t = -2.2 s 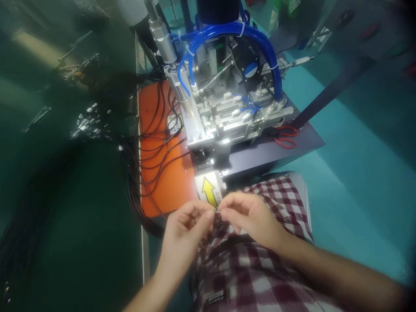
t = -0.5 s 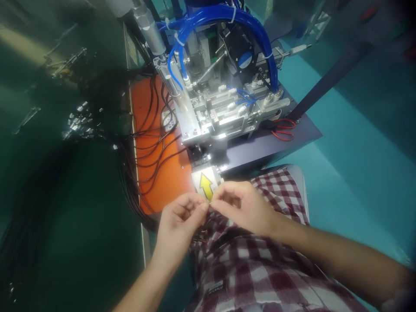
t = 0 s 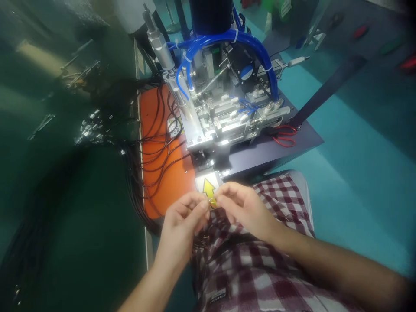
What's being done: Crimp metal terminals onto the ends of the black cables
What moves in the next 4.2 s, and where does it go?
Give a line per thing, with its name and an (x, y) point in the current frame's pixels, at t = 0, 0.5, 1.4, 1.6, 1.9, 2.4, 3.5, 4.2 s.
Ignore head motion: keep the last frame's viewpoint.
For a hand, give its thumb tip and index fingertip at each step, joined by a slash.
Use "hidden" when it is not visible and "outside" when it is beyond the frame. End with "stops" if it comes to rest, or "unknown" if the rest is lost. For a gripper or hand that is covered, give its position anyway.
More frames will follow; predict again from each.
black cable: (211, 200) (210, 195) (206, 168) (204, 166) (206, 160) stops
left hand: (209, 201)/(209, 208) (209, 199)/(209, 205) (206, 166)/(205, 172) (203, 161)/(202, 169) (204, 159)/(203, 160) (194, 165)/(202, 162) (191, 168)/(201, 164) (192, 169)/(200, 167)
right hand: (215, 199)/(217, 206) (215, 194)/(215, 199) (210, 169)/(209, 174) (207, 165)/(208, 170) (209, 161)/(210, 167) (214, 158)/(213, 163) (216, 160)/(216, 165) (216, 161)/(216, 165)

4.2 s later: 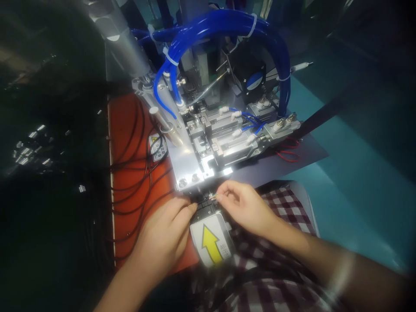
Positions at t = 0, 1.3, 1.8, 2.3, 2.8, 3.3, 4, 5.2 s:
right hand: (218, 198)/(219, 202) (222, 197)/(220, 198) (217, 197)/(217, 202) (217, 193)/(218, 199) (214, 194)/(216, 198) (216, 197)/(219, 199) (225, 205)/(219, 199) (213, 195)/(219, 201)

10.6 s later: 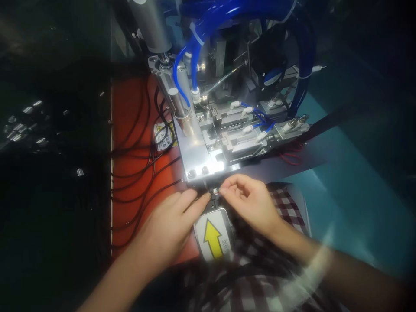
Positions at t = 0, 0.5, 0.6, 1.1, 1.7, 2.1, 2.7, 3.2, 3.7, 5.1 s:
black cable: (212, 193) (212, 194) (212, 194) (212, 195) (212, 194) (210, 194) (211, 195) (213, 194) (215, 193) (196, 205)
left hand: (189, 209)/(208, 196) (191, 210)/(207, 197) (191, 210)/(207, 197) (191, 210)/(207, 198) (190, 210)/(207, 197) (189, 210)/(207, 196) (191, 209)/(207, 197) (190, 210)/(207, 197) (189, 207)/(207, 197) (183, 216)/(192, 205)
right hand: (221, 193)/(223, 195) (222, 189)/(223, 194) (222, 189)/(223, 195) (225, 189)/(224, 193) (219, 189)/(222, 196) (225, 186)/(220, 190) (222, 190)/(222, 196) (227, 184)/(227, 192) (220, 189)/(224, 197) (219, 195)/(222, 197)

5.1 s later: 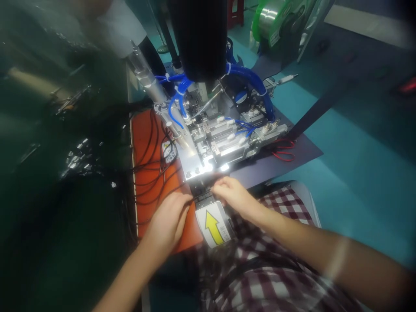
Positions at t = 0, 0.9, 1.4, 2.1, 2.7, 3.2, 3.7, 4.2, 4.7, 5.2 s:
black cable: (196, 198) (186, 205) (184, 204) (182, 184) (179, 187) (181, 185) (166, 198) stops
black cable: hidden hidden hidden hidden hidden (205, 295) (210, 295) (214, 268) (218, 259) (214, 257)
left hand: (187, 208)/(194, 200) (163, 219)/(180, 209) (163, 219)/(180, 209) (165, 192)/(176, 189) (167, 192)/(177, 190) (168, 189)/(178, 187) outside (217, 279)/(222, 288) (217, 270)/(220, 269) (209, 254)/(208, 259)
right hand: (214, 191)/(217, 192) (216, 183)/(220, 195) (240, 199)/(247, 213) (237, 243)/(245, 253) (214, 297)/(206, 277) (217, 300)/(212, 296) (224, 299)/(210, 295) (219, 264)/(219, 269) (223, 259)/(229, 271) (221, 257)/(227, 269)

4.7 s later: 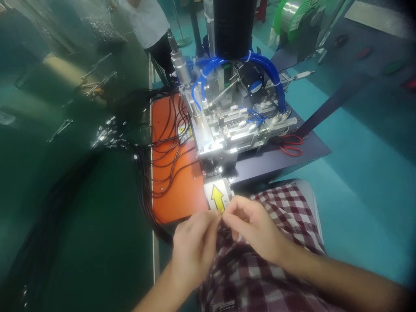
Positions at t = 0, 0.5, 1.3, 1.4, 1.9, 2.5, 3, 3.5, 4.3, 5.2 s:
left hand: (219, 223)/(222, 223) (214, 211)/(212, 216) (216, 213)/(215, 212) (216, 211)/(214, 211) (216, 216)/(215, 214) (215, 218)/(213, 214) (213, 223)/(212, 212) (221, 227)/(223, 225) (219, 220)/(219, 226) (218, 217)/(217, 221)
right hand: (225, 217)/(230, 225) (223, 216)/(228, 225) (232, 221)/(218, 213) (233, 222)/(219, 215) (219, 216)/(219, 218) (217, 216)/(220, 220) (220, 220)/(223, 225) (229, 222)/(230, 224) (225, 209)/(222, 217) (227, 213)/(225, 213)

